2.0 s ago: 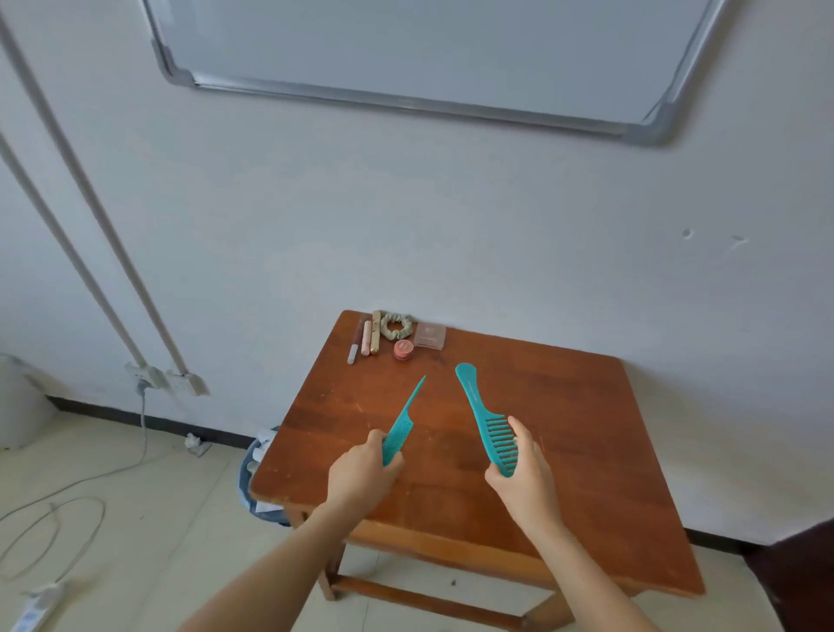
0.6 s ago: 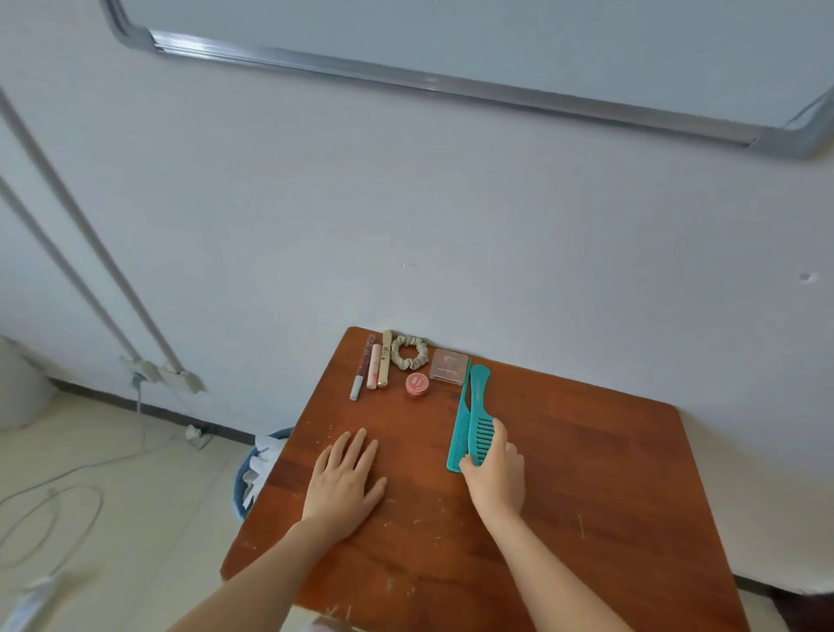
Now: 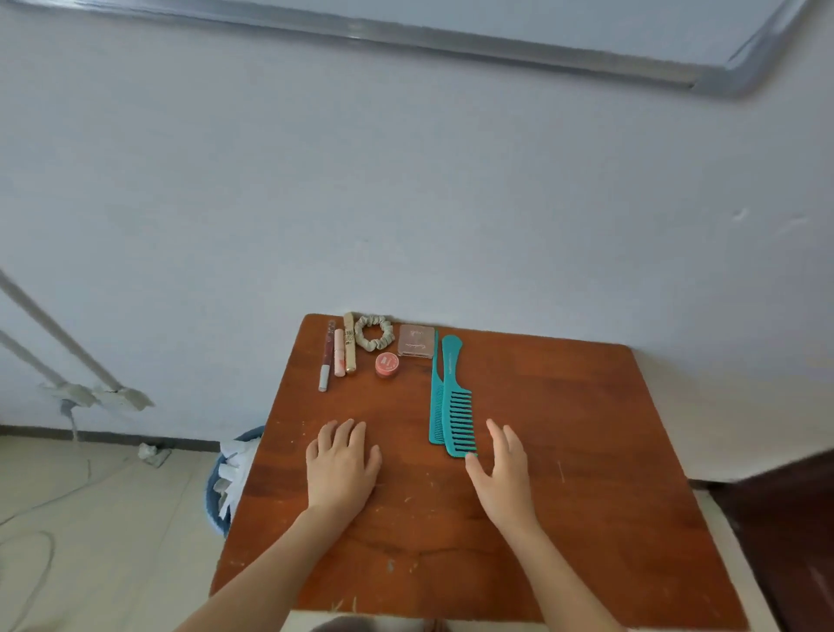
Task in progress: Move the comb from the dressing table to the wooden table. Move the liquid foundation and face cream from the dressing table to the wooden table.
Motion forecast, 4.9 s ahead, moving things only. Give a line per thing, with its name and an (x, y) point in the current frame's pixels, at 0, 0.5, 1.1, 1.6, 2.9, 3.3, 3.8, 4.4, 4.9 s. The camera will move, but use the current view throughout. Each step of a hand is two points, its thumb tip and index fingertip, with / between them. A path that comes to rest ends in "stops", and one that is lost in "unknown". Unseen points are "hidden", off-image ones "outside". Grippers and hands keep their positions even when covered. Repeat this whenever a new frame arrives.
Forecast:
left hand: (381, 437)/(364, 411) outside/(707, 631) unknown
right hand: (466, 447)/(488, 413) outside unknown

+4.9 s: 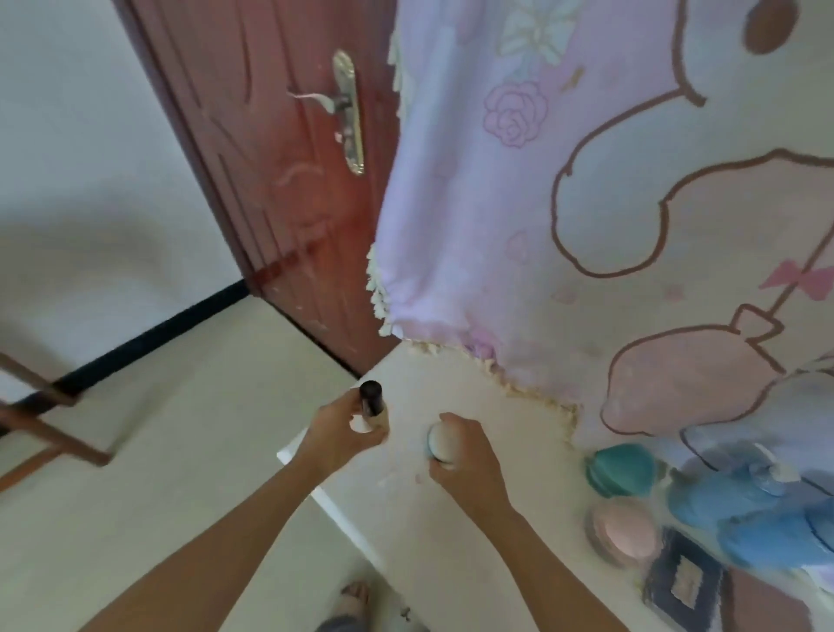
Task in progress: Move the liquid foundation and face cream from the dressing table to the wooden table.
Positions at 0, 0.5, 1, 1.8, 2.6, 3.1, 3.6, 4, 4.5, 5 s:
foundation bottle with black cap: (373, 405) outside outside outside outside outside outside outside stops
white cream jar with blue band: (443, 443) (145, 491) outside outside outside outside outside outside outside outside
left hand: (385, 430)/(376, 406) outside outside outside outside outside outside outside outside outside
right hand: (431, 459)/(437, 414) (132, 520)/(115, 462) outside outside outside outside outside outside outside outside

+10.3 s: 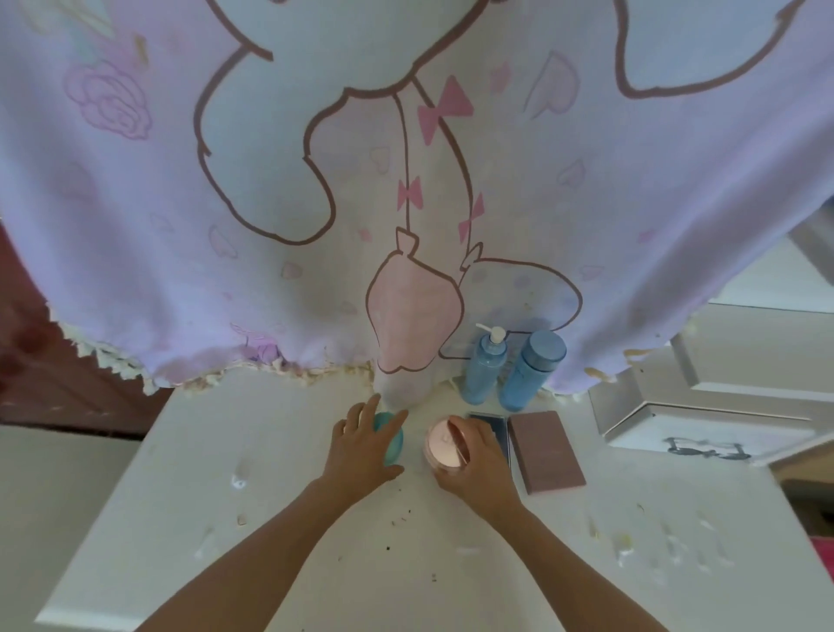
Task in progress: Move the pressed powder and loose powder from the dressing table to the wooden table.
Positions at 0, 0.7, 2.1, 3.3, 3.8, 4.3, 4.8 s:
round teal powder jar: (387, 438) (311, 457) hidden hidden hidden hidden hidden
clear powder jar with pink lid: (447, 444) (413, 455) hidden hidden hidden hidden hidden
left hand: (402, 464)/(400, 404) (330, 485)/(296, 420) unknown
right hand: (427, 467)/(450, 418) (394, 489)/(403, 427) unknown

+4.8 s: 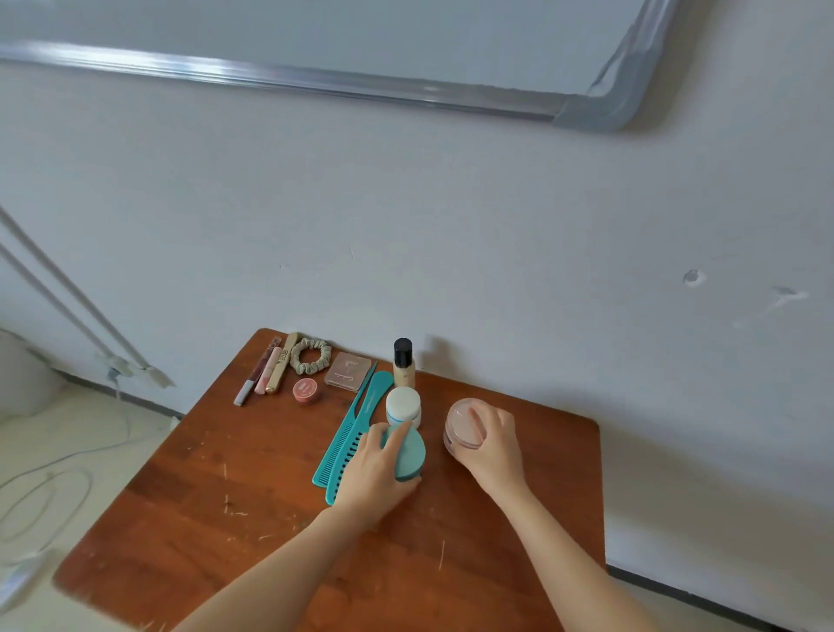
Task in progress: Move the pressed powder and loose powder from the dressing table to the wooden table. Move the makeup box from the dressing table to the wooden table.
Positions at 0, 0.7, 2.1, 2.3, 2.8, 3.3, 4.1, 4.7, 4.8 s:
clear powder jar with pink lid: (468, 427) (436, 390) hidden hidden hidden hidden hidden hidden hidden
left hand: (424, 469)/(409, 414) (406, 457)/(394, 406) unknown
right hand: (446, 442)/(466, 404) (427, 411)/(441, 375) unknown

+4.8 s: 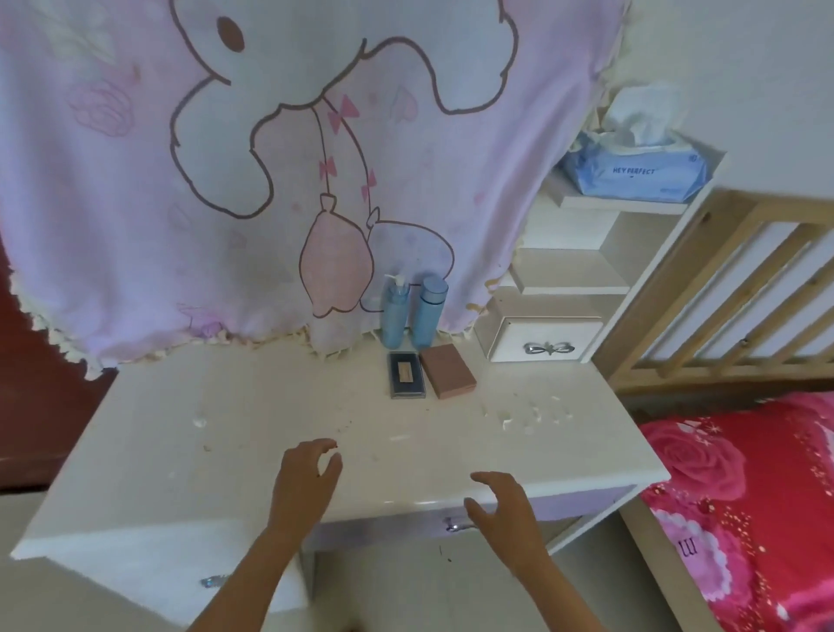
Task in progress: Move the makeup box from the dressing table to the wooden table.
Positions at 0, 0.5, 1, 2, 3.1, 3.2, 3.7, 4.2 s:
dark makeup case with clear lid: (405, 374) (405, 374) (407, 370) (240, 561) hidden hidden hidden hidden
dusty pink makeup box: (447, 370) (447, 370) (451, 362) (348, 440) hidden hidden hidden hidden
left hand: (332, 453)/(331, 440) (375, 403)/(372, 394) (427, 383)/(396, 365) (275, 565)/(197, 575) unknown
right hand: (467, 498)/(469, 473) (442, 401)/(460, 383) (445, 386)/(457, 352) (374, 471)/(338, 421) unknown

